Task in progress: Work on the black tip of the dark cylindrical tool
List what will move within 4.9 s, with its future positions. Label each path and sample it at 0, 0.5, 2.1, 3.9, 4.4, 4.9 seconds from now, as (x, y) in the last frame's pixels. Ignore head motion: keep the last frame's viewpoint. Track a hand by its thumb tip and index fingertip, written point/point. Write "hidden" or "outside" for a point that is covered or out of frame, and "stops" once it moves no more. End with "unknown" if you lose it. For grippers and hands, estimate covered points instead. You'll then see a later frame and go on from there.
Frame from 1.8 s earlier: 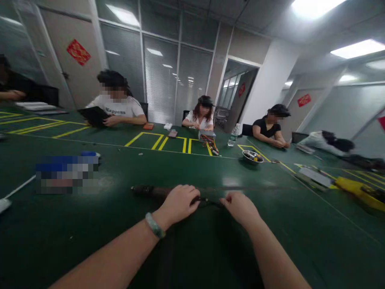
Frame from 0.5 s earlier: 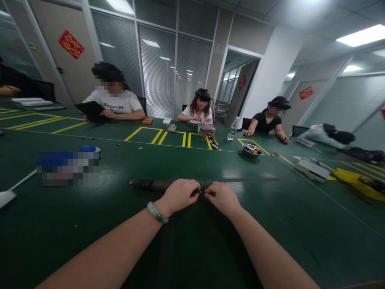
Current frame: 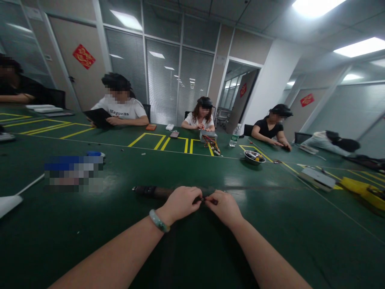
dark cylindrical electric screwdriver with cord: (168, 193) (169, 194) (163, 192) (279, 195) stops
left hand: (200, 203)/(200, 200) (200, 202)/(201, 200) (200, 202)/(201, 197) (200, 211)/(208, 199) (182, 218)/(186, 186) (191, 215)/(190, 187)
right hand: (208, 202)/(207, 203) (209, 202)/(207, 204) (207, 199)/(203, 198) (175, 206)/(171, 188) (163, 221)/(167, 190) (164, 222)/(163, 200)

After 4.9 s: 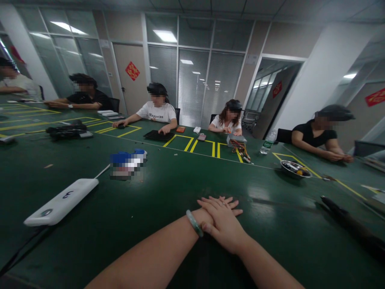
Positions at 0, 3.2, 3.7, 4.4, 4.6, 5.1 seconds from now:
dark cylindrical electric screwdriver with cord: (353, 225) (314, 214) (207, 190) (211, 194) (214, 195) (218, 196)
left hand: (223, 224)/(224, 194) (240, 226)/(245, 204) (225, 210)/(238, 189) (232, 212)/(236, 203) (232, 213)/(236, 204) (237, 214)/(239, 211)
right hand: (201, 225)/(199, 203) (337, 235)/(339, 230) (225, 206)/(227, 189) (260, 232)/(258, 226) (261, 240)/(262, 230) (261, 238)/(258, 231)

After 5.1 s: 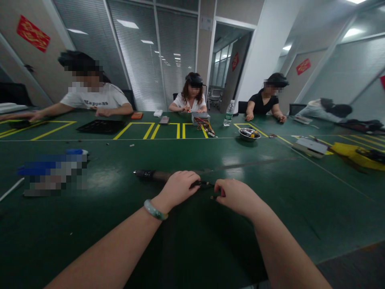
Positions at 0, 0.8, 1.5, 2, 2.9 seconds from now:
dark cylindrical electric screwdriver with cord: (168, 177) (163, 177) (161, 177) (161, 177) (157, 176)
right hand: (219, 199)/(217, 194) (204, 182)/(204, 182) (201, 186)/(202, 186) (201, 184)/(200, 184) (200, 183)/(196, 180)

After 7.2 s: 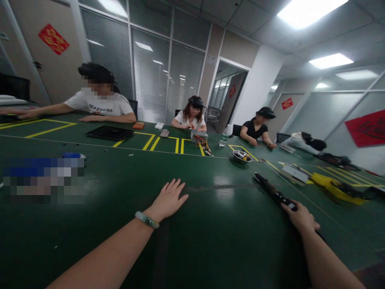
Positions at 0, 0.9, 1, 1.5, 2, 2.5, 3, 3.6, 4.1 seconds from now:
dark cylindrical electric screwdriver with cord: (274, 193) (178, 191) (163, 190) (165, 188) (164, 193) (165, 191) (164, 190) (161, 192) (154, 192)
left hand: (188, 195)/(185, 184) (192, 204)/(200, 185) (186, 200)/(196, 182) (188, 198)/(192, 191) (189, 200)/(190, 196) stops
right hand: (284, 202)/(291, 201) (198, 200)/(199, 189) (187, 199)/(190, 184) (212, 203)/(215, 201) (209, 192)/(211, 196) (201, 199)/(200, 199) (198, 200)/(199, 201) (196, 200)/(198, 201) (196, 199)/(196, 200)

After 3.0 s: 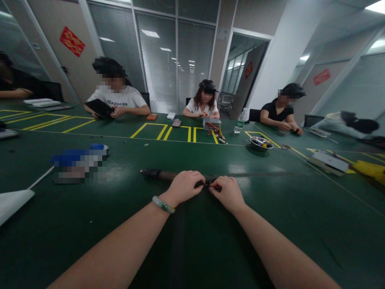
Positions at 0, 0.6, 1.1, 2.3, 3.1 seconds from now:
dark cylindrical electric screwdriver with cord: (174, 177) (173, 177) (173, 177) (239, 172) (308, 185)
left hand: (202, 186)/(204, 184) (202, 186)/(204, 184) (201, 187)/(202, 185) (205, 182)/(211, 174) (207, 186)/(208, 174)
right hand: (212, 187)/(213, 189) (210, 188)/(212, 189) (210, 186)/(209, 187) (273, 185)/(273, 186) (345, 214)/(348, 218)

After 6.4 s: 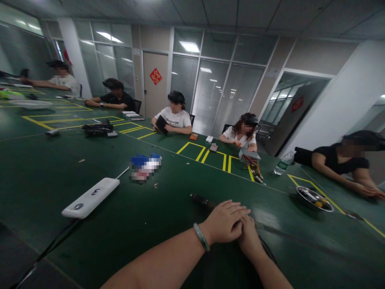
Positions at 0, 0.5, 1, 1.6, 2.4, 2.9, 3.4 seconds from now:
dark cylindrical electric screwdriver with cord: (220, 211) (211, 206) (210, 209) (213, 208) (214, 212) stops
left hand: (243, 226)/(252, 213) (244, 234)/(241, 210) (241, 231)/(243, 217) (241, 228)/(246, 223) (244, 233)/(246, 231) stops
right hand: (236, 225)/(230, 215) (262, 251)/(261, 232) (269, 227)/(272, 234) (258, 238)/(252, 236) (255, 239)/(252, 238) stops

